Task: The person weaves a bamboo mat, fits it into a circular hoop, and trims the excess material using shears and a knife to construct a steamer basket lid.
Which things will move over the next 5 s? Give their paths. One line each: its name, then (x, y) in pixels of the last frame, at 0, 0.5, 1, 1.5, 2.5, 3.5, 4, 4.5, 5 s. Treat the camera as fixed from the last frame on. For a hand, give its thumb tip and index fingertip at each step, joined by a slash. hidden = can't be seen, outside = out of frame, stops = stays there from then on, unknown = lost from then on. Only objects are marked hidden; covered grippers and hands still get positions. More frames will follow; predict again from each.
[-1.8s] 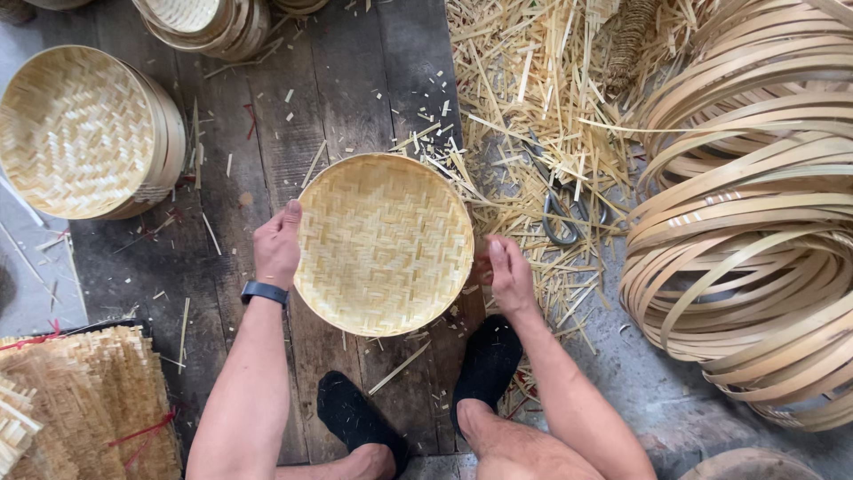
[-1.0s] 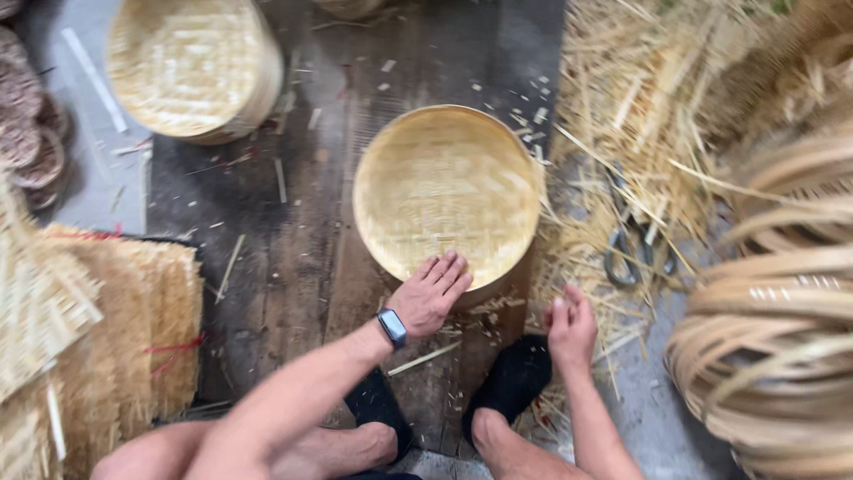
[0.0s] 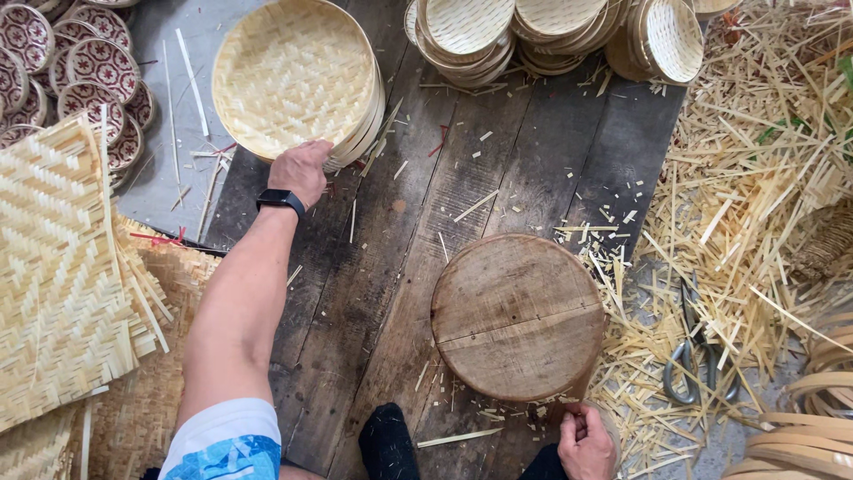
square woven bamboo mat: (47, 267) (47, 267) (47, 267) (68, 299) (512, 312) (568, 340) (512, 303) (505, 300) (499, 278)
left hand: (316, 160)/(330, 146) (319, 168)/(330, 147) (186, 242)/(37, 205) (133, 350)/(120, 356) (484, 438)/(498, 391) (535, 418)/(533, 412) (438, 304)/(430, 293) (442, 300)/(406, 255) (506, 367)/(505, 290)
right hand: (567, 415)/(570, 408) (567, 415)/(570, 408) (572, 416)/(578, 410) (578, 403)/(584, 397) (584, 368)/(594, 359) (507, 368)/(527, 327) (505, 363)/(519, 322) (509, 361)/(525, 320) (816, 419)/(824, 406)

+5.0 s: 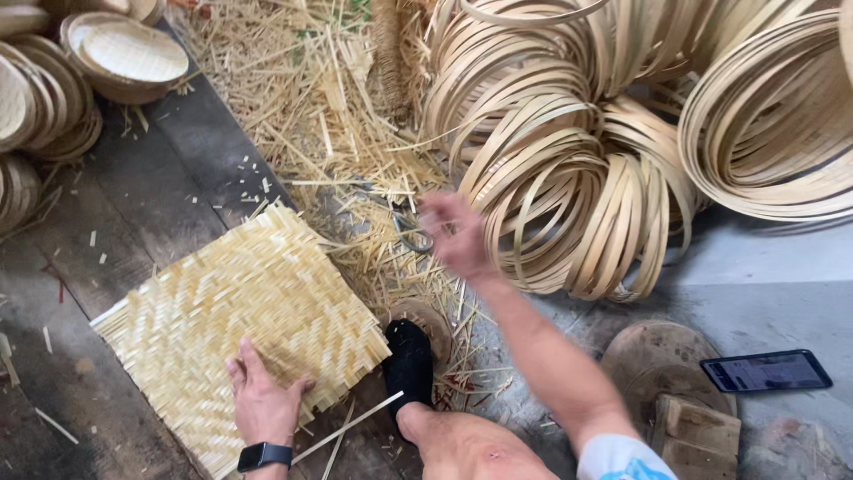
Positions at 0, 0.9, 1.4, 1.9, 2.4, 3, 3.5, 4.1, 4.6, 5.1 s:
square woven bamboo mat: (243, 333) (269, 342) stops
thin bamboo hoop: hidden (547, 25) (585, 107) (295, 349) (254, 363) (325, 439) (234, 328) (352, 477) (387, 468) (370, 422)
left hand: (311, 379)/(241, 339) (323, 381)/(262, 345) (322, 378)/(261, 342) (122, 392)/(193, 349) (98, 436)/(140, 429) (179, 404)/(189, 443) (95, 465)/(157, 433) (195, 426)/(242, 432) (186, 415)/(250, 453) (232, 403)/(264, 435)
right hand: (424, 216)/(421, 206) (506, 88)/(508, 94) (535, 210)/(528, 199) (443, 357)/(413, 363) (293, 264)/(268, 245) (297, 328)/(274, 324) (322, 234)/(302, 219) (231, 469)/(220, 448) (251, 450)/(237, 451) (284, 361)/(321, 333)

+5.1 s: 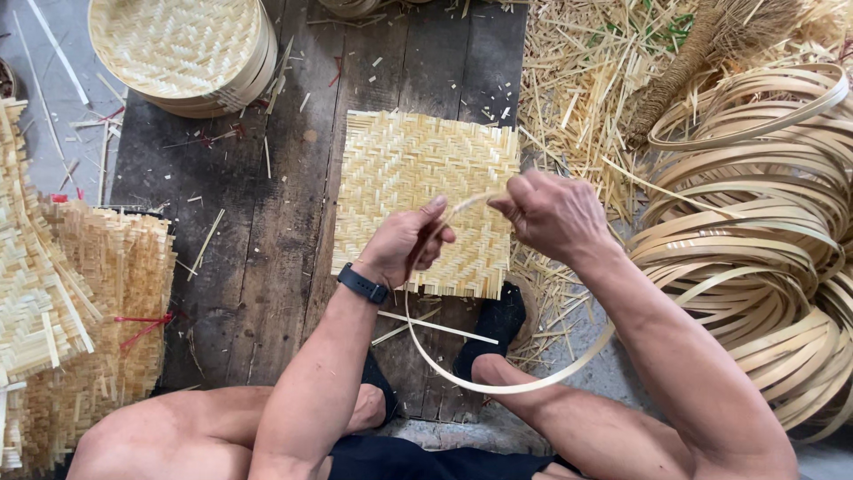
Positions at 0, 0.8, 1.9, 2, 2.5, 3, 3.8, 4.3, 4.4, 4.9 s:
thin bamboo hoop: (513, 291) (520, 287) (477, 222) (476, 221) (467, 192) (449, 179) (433, 197) stops
left hand: (440, 199)/(439, 237) (474, 199)/(480, 230) (381, 155)/(385, 184) (375, 152)/(371, 183) (354, 160)/(371, 183) (341, 161)/(360, 169) (360, 199)/(351, 195) stops
right hand: (491, 202)/(528, 206) (494, 217)/(519, 201) (589, 175)/(563, 191) (594, 173)/(568, 193) (591, 172)/(569, 202) (548, 186)/(541, 187) (503, 211)/(508, 203) stops

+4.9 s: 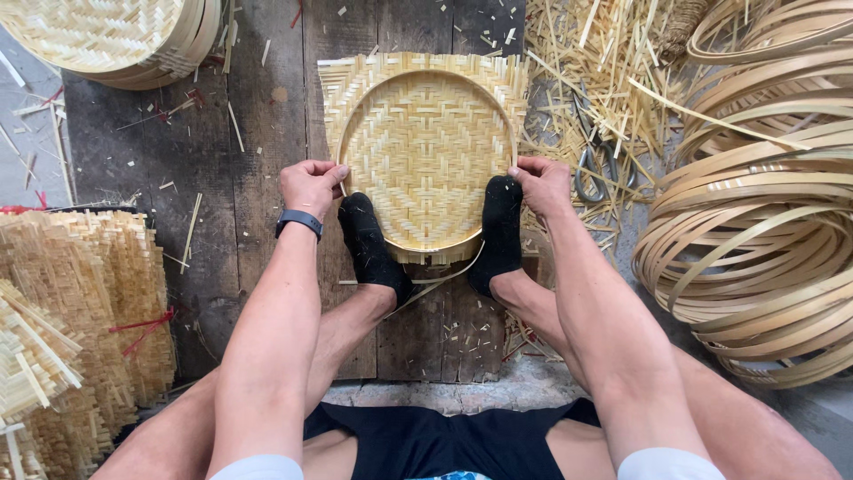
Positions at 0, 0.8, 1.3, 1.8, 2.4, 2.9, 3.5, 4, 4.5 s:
square woven bamboo mat: (426, 157) (427, 160) (425, 158) (423, 172) (421, 184) (420, 186) (425, 192) (430, 171) (423, 176)
thin bamboo hoop: (426, 160) (432, 157) (431, 156) (429, 169) (427, 172) (425, 175) (426, 182) (428, 164) (424, 180)
left hand: (345, 167)/(337, 168) (426, 71)/(425, 72) (424, 73)/(422, 72) (427, 84)/(428, 77) (428, 77)/(419, 96) (425, 72)/(419, 87) (361, 113)/(359, 134) (372, 102)/(367, 100) (368, 150)/(328, 128)
right hand: (509, 169)/(512, 159) (388, 249)/(385, 200) (383, 240)/(383, 200) (381, 239)/(381, 207) (448, 74)/(443, 86) (492, 102)/(484, 123) (390, 83)/(406, 103) (378, 242)/(371, 193) (392, 252)/(382, 228)

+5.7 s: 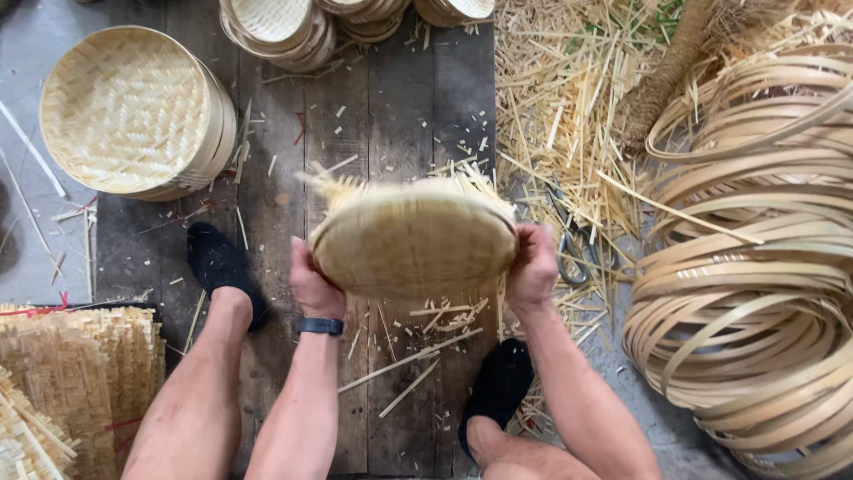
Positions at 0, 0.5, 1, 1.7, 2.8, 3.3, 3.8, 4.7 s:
square woven bamboo mat: (413, 240) (426, 284) (435, 287) (433, 284) (432, 278) stops
thin bamboo hoop: (413, 245) (426, 288) (435, 290) (432, 285) (431, 281) stops
round wooden mold block: hidden (426, 289) (435, 289) (433, 284) (431, 281) stops
large metal shears: (576, 243) (576, 243) (576, 243) (576, 243) (559, 270) (550, 289) (519, 273) (524, 282)
left hand: (289, 241)/(330, 233) (366, 263)/(338, 252) (410, 315)/(383, 272) (482, 276)/(420, 243) (474, 294)/(439, 239) (462, 308)/(466, 249) (462, 310)/(466, 250) (465, 307)/(431, 256)
right hand: (540, 224)/(503, 233) (495, 269)/(510, 248) (452, 290)/(451, 249) (581, 274)/(613, 247) (563, 298)/(591, 271) (545, 309)/(560, 308) (529, 278)/(542, 282) (532, 289)/(549, 274)

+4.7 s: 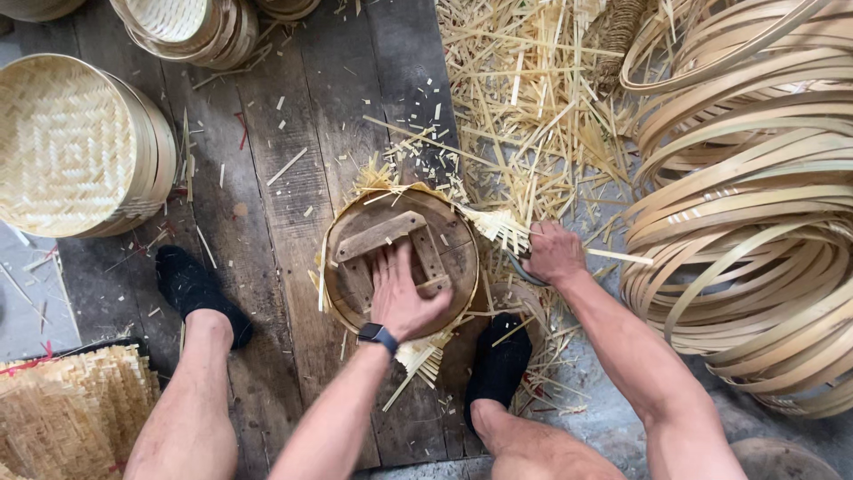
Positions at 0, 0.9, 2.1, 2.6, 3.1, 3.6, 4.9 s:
large metal shears: (513, 247) (498, 227) (481, 229) (473, 223) (460, 218) (469, 225) (504, 233)
left hand: (445, 292)/(402, 243) (433, 313)/(417, 250) (449, 262)/(388, 225) (444, 293)/(418, 230) (428, 311)/(431, 246) (450, 266)/(389, 239) (413, 327)/(425, 264)
right hand: (521, 254)/(538, 235) (514, 226)/(527, 227) (484, 236)/(511, 215) (489, 222)/(505, 202) (477, 221)/(494, 208) (484, 240)/(508, 217) (522, 233)/(532, 229)

